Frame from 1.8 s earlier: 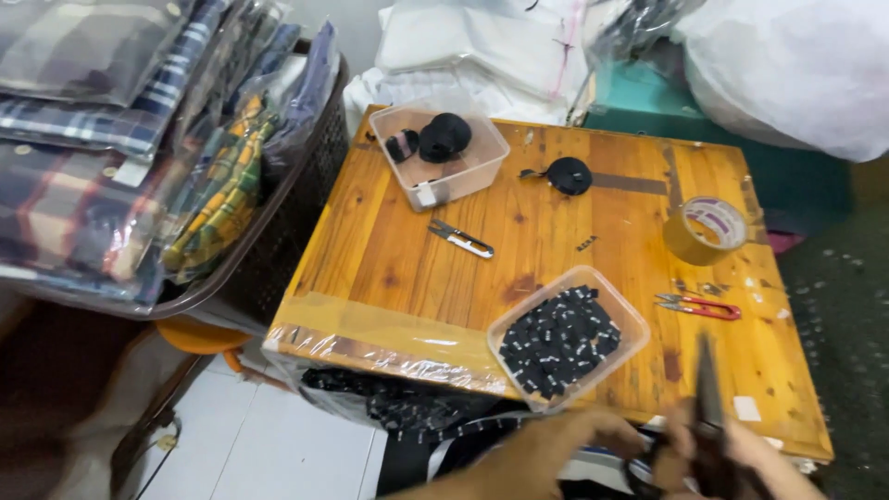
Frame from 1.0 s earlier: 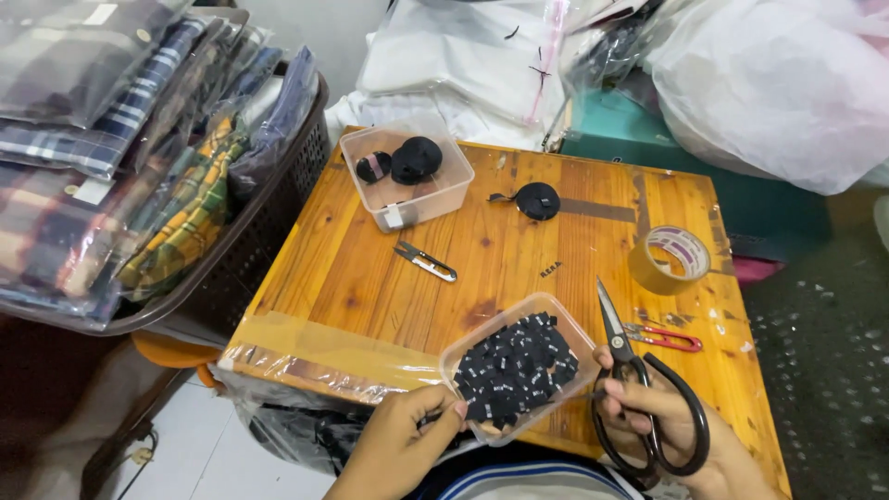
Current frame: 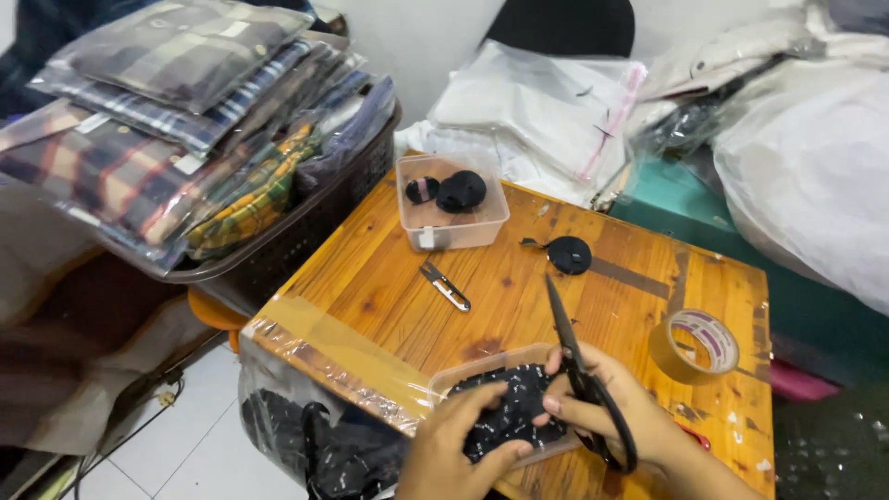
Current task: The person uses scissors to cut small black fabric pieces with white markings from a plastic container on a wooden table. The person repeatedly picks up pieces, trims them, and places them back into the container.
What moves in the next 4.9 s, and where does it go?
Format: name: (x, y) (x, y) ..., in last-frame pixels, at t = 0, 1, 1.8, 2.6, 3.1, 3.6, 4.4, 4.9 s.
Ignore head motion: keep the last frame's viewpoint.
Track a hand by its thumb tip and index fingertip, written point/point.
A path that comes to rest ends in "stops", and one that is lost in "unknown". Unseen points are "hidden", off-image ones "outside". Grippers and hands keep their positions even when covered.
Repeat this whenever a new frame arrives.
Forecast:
large black scissors: (579, 372) (590, 396) (590, 406) (583, 421) (594, 404) (600, 391) (586, 459) (568, 455)
black fabric label strip with white markings: (467, 437) (532, 437) (522, 447) (502, 437) (537, 447) (533, 450) (498, 425) (487, 425)
left hand: (527, 448)/(504, 388) (523, 447)/(532, 466) (523, 475)/(511, 441) (488, 440)/(489, 434) (522, 462)/(524, 459) (519, 459)/(524, 457) (486, 441)/(490, 439) (478, 438)/(465, 455)
right hand: (540, 404)/(545, 377) (545, 421)/(562, 390) (540, 431)/(561, 401) (553, 447)/(548, 431) (551, 433)/(566, 402) (556, 414)/(576, 393) (558, 498)/(545, 458) (538, 486)/(547, 480)

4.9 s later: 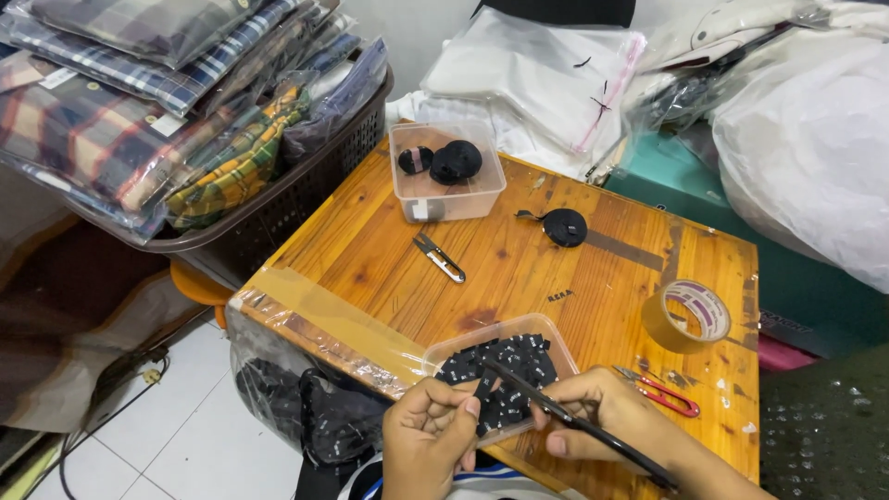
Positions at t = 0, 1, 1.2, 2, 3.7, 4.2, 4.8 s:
large black scissors: (567, 415) (560, 398) (566, 382) (627, 374) (550, 481) (554, 474) (557, 468)
clear plastic container of black fabric pieces: (500, 375) (500, 375) (500, 375) (500, 376) (507, 393) stops
black fabric label strip with white markings: (485, 387) (485, 387) (505, 395) (502, 404) (498, 418) (496, 414) (492, 406)
left hand: (475, 400)/(463, 417) (476, 398)/(472, 409) (495, 407)/(497, 402) (495, 410)/(499, 411) (491, 419)/(485, 424) (489, 413)/(482, 422) (483, 408)/(479, 416)
right hand: (536, 445)/(544, 440) (534, 432)/(544, 427) (545, 429)/(527, 384) (562, 424)/(582, 316) outside/(546, 477) unknown

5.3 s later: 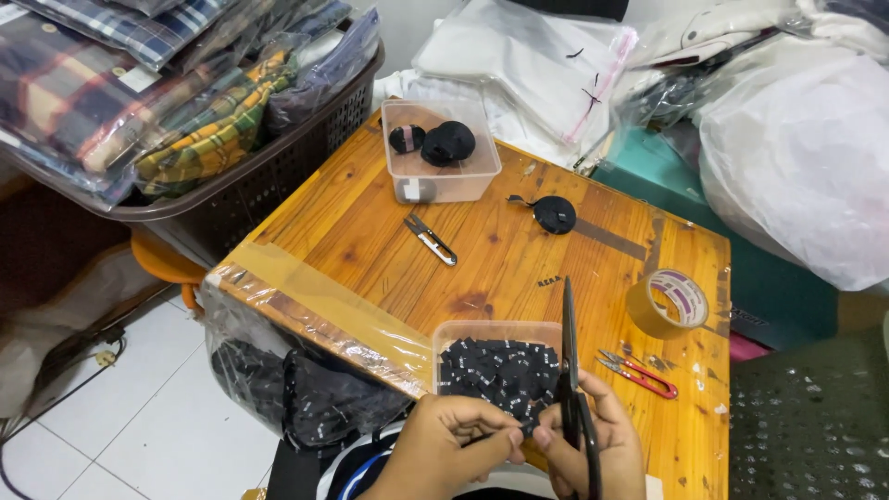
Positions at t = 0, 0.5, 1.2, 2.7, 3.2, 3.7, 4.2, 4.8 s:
large black scissors: (572, 392) (595, 387) (548, 461) (574, 427) (575, 389) (615, 403) (556, 468) (551, 466)
black fabric label strip with white markings: (528, 429) (507, 418) (496, 394) (507, 402) (520, 418) (508, 411) (502, 394) (504, 397)
left hand: (518, 433)/(523, 433) (502, 422)/(506, 427) (488, 394)/(490, 396) (496, 402)/(504, 410) (507, 420)/(515, 427) (501, 417)/(502, 420) (492, 398)/(488, 399) (494, 398)/(502, 399)
right hand: (540, 433)/(571, 372) (586, 428)/(591, 372) (572, 492)/(550, 464) (580, 494)/(565, 416) (534, 416)/(560, 366) (623, 426)/(602, 392) (556, 493)/(549, 471) (566, 497)/(535, 460)

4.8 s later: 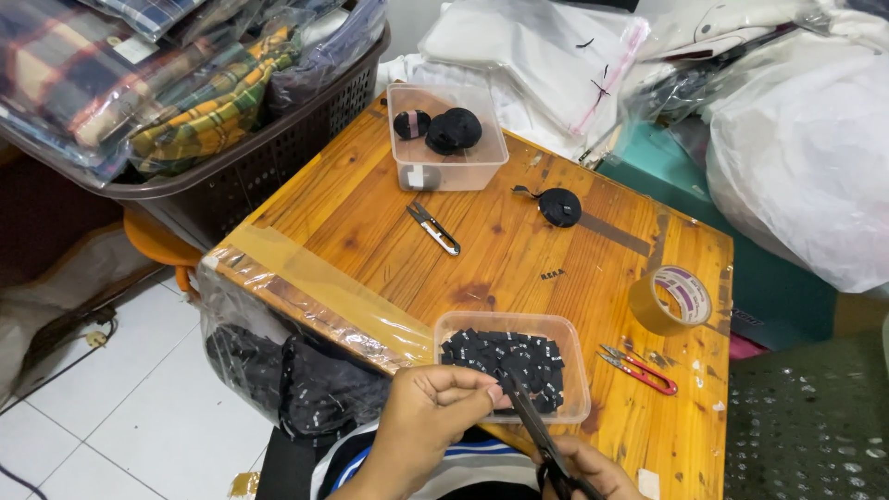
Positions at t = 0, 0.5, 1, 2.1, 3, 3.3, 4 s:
large black scissors: (550, 457) hidden hidden (625, 368) (559, 466) (554, 461) (549, 459)
black fabric label strip with white markings: (507, 387) (502, 386) (500, 381) (539, 413) (508, 391) stops
left hand: (497, 389)/(504, 390) (496, 390)/(502, 390) (495, 387)/(499, 386) (518, 424)/(526, 427) (496, 393)/(500, 397) stops

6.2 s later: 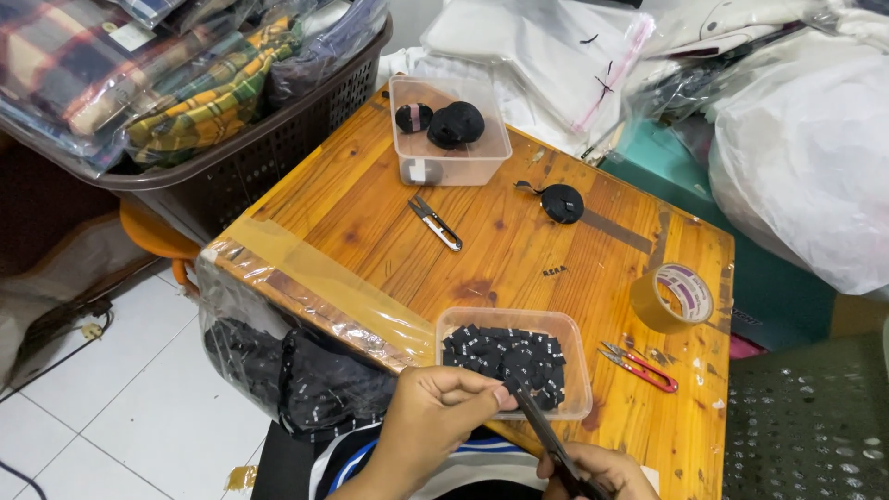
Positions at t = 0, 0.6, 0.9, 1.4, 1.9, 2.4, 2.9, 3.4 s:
large black scissors: hidden (552, 453) (551, 449) (598, 400) (624, 377) (640, 445) (566, 462) (561, 460)
black fabric label strip with white markings: (511, 389) (507, 386) (508, 384) (521, 397) (535, 408) (513, 390) (520, 396) (516, 398)
left hand: (504, 389)/(514, 394) (499, 389)/(505, 398) (497, 390)/(504, 397) (507, 397)/(517, 408) (522, 419)/(528, 426) (504, 400)/(516, 409) (512, 400)/(522, 418) (511, 401)/(520, 417)

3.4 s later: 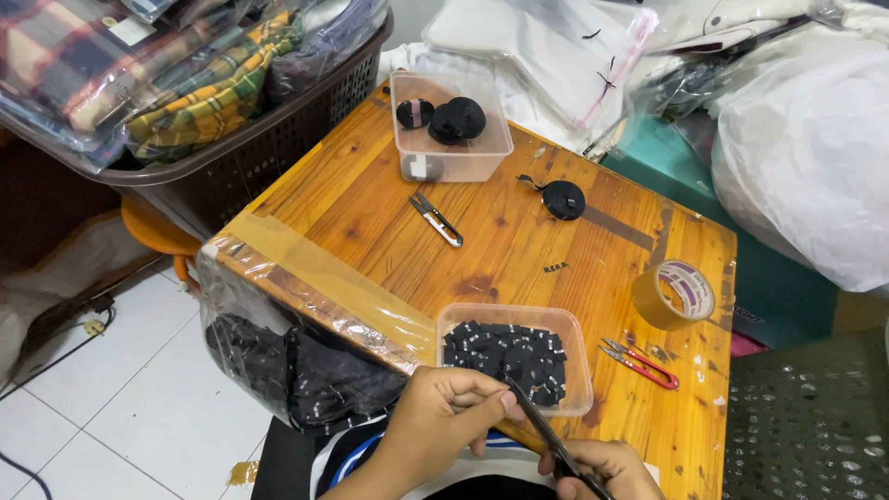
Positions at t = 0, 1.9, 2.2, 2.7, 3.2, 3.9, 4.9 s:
large black scissors: (561, 454) (561, 452) (561, 449) (560, 447) (574, 437) (616, 376) (577, 428)
black fabric label strip with white markings: (517, 392) (522, 390) (523, 393) (520, 392) (520, 389) (533, 403) (519, 385)
left hand: (511, 395)/(520, 411) (515, 392)/(525, 410) (516, 393)/(528, 409) (516, 394)/(527, 413) (514, 393)/(524, 408) (517, 412)/(527, 425) (504, 386)/(517, 388)
right hand: (555, 474)/(545, 479) (549, 490)/(544, 471) (544, 482)/(547, 471) (549, 466)/(548, 471) (546, 463)/(544, 455) (558, 394)/(586, 371) unknown

